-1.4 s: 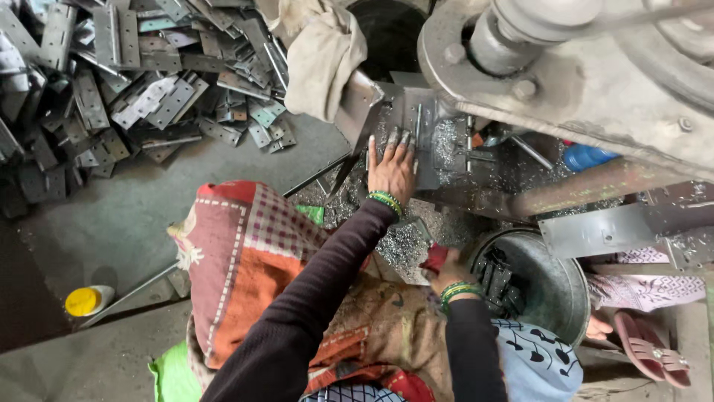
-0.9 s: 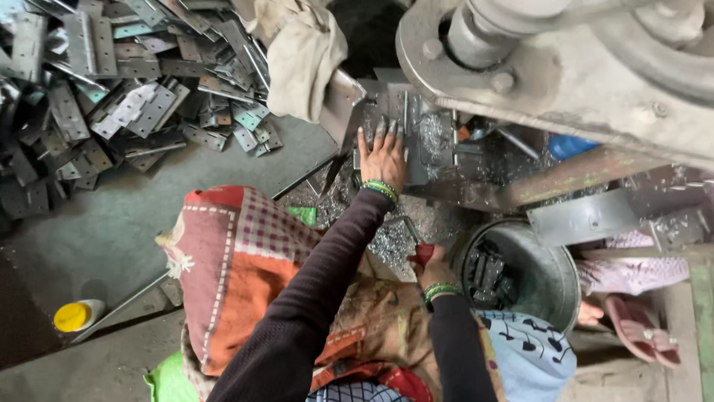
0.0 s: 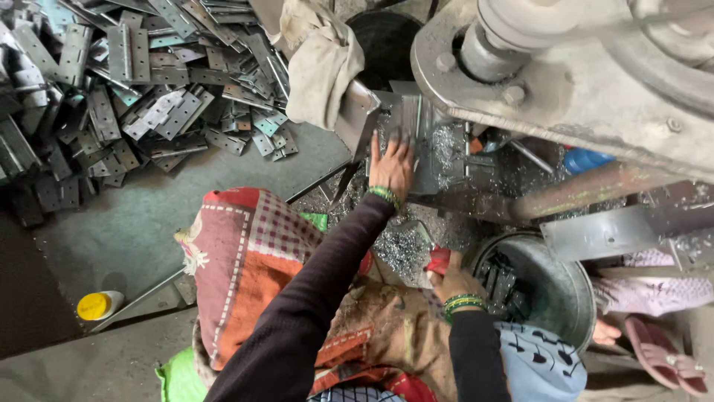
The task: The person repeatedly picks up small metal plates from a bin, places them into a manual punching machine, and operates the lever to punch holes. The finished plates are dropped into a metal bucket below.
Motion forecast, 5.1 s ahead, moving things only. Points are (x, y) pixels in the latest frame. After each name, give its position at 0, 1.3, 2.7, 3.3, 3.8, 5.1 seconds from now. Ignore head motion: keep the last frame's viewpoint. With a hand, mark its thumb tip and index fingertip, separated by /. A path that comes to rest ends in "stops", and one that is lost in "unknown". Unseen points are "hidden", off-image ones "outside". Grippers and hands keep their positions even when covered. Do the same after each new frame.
lever with red cloth-wrapped handle: (438, 260) (436, 273) (428, 264) (437, 266) (449, 250) (448, 248)
small stack of steel hinges: (273, 138) (261, 142) (299, 168) stops
left hand: (410, 164)/(411, 141) (280, 115)/(272, 114) (429, 180)/(407, 153) (419, 185)/(411, 156) (421, 188)/(412, 161) (414, 192)/(409, 161)
right hand: (436, 277)/(454, 257) (429, 285)/(447, 265) (420, 279)/(440, 262) (428, 273)/(454, 262) (438, 263)/(465, 255) (439, 258)/(466, 246)

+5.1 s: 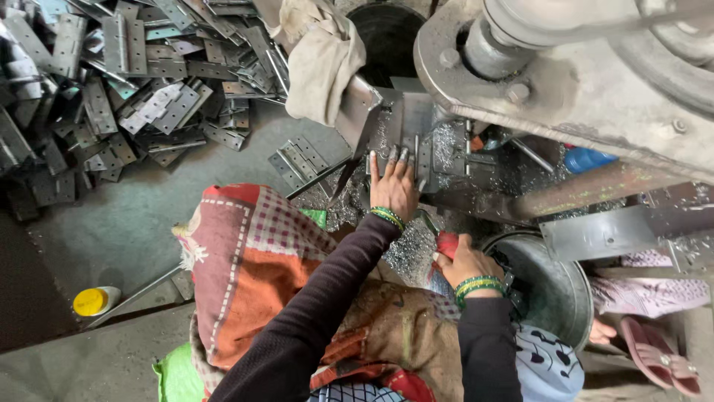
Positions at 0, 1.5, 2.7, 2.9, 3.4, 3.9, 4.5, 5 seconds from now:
lever with red cloth-wrapped handle: (446, 245) (429, 261) (436, 259) (447, 247) (441, 259) (432, 265) stops
steel hinge plate: (416, 159) (374, 165) (408, 168) (415, 157) (418, 155) (417, 145) (417, 134) (417, 122)
left hand: (413, 189)/(409, 157) (354, 186)/(357, 185) (423, 186)/(414, 156) (409, 184)/(406, 161) (409, 180)/(410, 156) (417, 166)/(415, 142) (411, 153)/(414, 132) (409, 144)/(413, 121)
right hand: (437, 254)/(464, 243) (422, 272)/(442, 260) (427, 267)/(449, 255) (440, 258)/(464, 249) (433, 269)/(456, 256) (429, 270)/(450, 258) (427, 274)/(446, 258) (421, 276)/(439, 255)

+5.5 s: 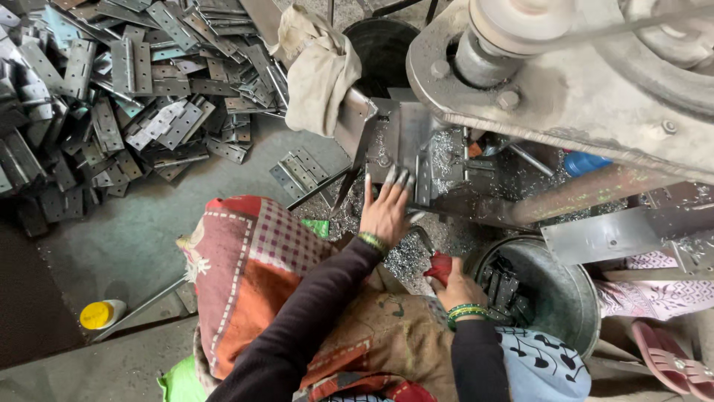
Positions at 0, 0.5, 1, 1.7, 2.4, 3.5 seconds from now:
steel hinge plate: (417, 176) (419, 170) (411, 173) (417, 166) (418, 165) (417, 152)
left hand: (419, 211)/(410, 177) (418, 181)/(412, 168) (416, 193)/(411, 163) (417, 189)/(412, 160) (412, 190)/(409, 169) (411, 179)/(408, 159)

